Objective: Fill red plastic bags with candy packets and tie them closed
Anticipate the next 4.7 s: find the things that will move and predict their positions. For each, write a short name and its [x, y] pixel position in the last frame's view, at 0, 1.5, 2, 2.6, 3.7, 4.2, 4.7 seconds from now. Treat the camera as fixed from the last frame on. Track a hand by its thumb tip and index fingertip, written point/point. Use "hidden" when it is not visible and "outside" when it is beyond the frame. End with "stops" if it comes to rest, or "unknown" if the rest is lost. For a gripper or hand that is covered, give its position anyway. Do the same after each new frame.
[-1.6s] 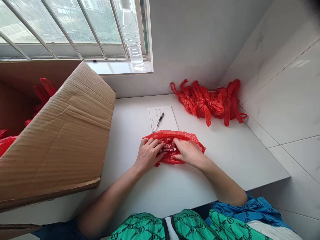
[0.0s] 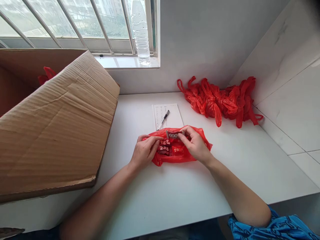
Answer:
maroon candy packet with white lettering: [173, 136] [190, 163] [183, 149] [176, 134] hidden hidden hidden
dark red candy packet with cream label: [164, 147] [169, 144] [172, 140] [166, 142] hidden hidden hidden
left hand: [158, 142]/[163, 141] [161, 149]/[163, 144] [164, 149]/[167, 148] [160, 142]/[162, 142] [164, 145]/[163, 132] [169, 153]/[173, 146] [168, 151]/[169, 144]
right hand: [179, 135]/[179, 136] [177, 137]/[179, 142] [182, 138]/[181, 138] [182, 132]/[180, 134] [179, 134]/[175, 134] [184, 140]/[178, 136] [182, 137]/[179, 138]

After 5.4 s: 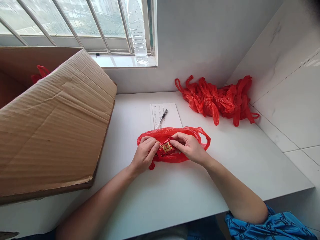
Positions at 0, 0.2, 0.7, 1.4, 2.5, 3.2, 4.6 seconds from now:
left hand: [158, 143]/[157, 152] [157, 143]/[155, 153] [159, 145]/[161, 142] [162, 146]/[164, 143] [171, 165]/[169, 154] [169, 151]/[169, 155] [166, 146]/[167, 144]
right hand: [172, 141]/[170, 144] [171, 142]/[172, 147] [178, 137]/[175, 139] [175, 140]/[174, 139] [184, 151]/[182, 148] [182, 138]/[179, 141] [173, 142]/[180, 150]

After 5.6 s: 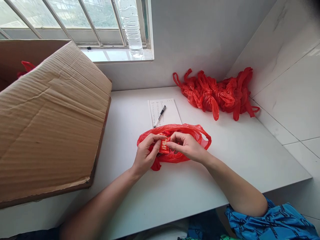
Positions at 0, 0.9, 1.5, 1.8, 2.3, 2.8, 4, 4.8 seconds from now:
red plastic bag with candy: [174, 144] [174, 144] [173, 144] [173, 144] [171, 144] [172, 144] [167, 140] [171, 128]
small red candy packet with yellow print: [164, 145] [167, 142] [170, 143] [175, 148] [175, 148] [175, 148] hidden hidden
left hand: [160, 142]/[166, 138] [162, 143]/[162, 146] [159, 140]/[158, 139] [162, 143]/[158, 136] [154, 137]/[156, 133] [149, 161]/[155, 152] [101, 116]/[94, 110] [167, 111]/[163, 90]
right hand: [167, 145]/[170, 145] [171, 138]/[172, 141] [175, 141]/[176, 147] [176, 141]/[173, 142] [174, 138]/[173, 139] [207, 142]/[206, 138] [229, 74]/[223, 82] [173, 89]/[165, 101]

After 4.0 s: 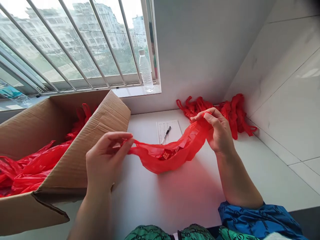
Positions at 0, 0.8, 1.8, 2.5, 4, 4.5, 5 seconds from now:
red plastic bag with candy: [167, 155] [171, 147] [170, 150] [170, 154] [172, 162] stops
left hand: [133, 140]/[129, 137] [169, 135]/[166, 122] [168, 134]/[169, 130] [158, 131]/[159, 130] [170, 162]/[171, 153] stops
right hand: [205, 113]/[204, 117] [172, 123]/[168, 128] [172, 133]/[171, 130] [190, 153]/[187, 154] [169, 168]/[169, 147] stops

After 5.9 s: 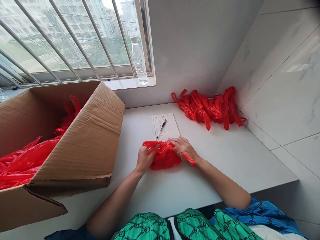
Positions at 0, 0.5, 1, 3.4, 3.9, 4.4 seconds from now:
left hand: [160, 146]/[161, 146] [166, 156]/[165, 141] [166, 157]/[166, 143] unknown
right hand: [173, 150]/[167, 139] [169, 157]/[166, 141] [168, 156]/[165, 144] [190, 160]/[191, 163] [188, 151]/[186, 156] [202, 108]/[200, 109]

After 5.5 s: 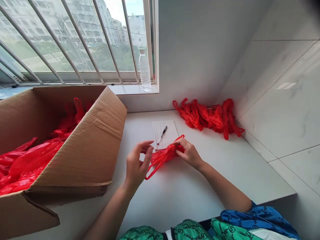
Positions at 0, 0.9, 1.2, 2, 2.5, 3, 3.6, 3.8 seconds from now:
red plastic bag with candy: [164, 155] [170, 153] [171, 157] [179, 155] [178, 158] [175, 160] [175, 154] [176, 158]
left hand: [151, 151]/[155, 145] [155, 149]/[156, 144] [161, 154]/[162, 146] [163, 164]/[167, 172] [171, 171]/[174, 167] [172, 171]/[170, 172] [172, 164]/[173, 161] [168, 159]/[166, 164]
right hand: [177, 150]/[173, 146] [188, 149]/[186, 143] [183, 155]/[181, 151] [195, 142]/[197, 138] [212, 161]/[210, 148] [179, 166]/[182, 170] [179, 160]/[176, 157] [181, 161]/[181, 158]

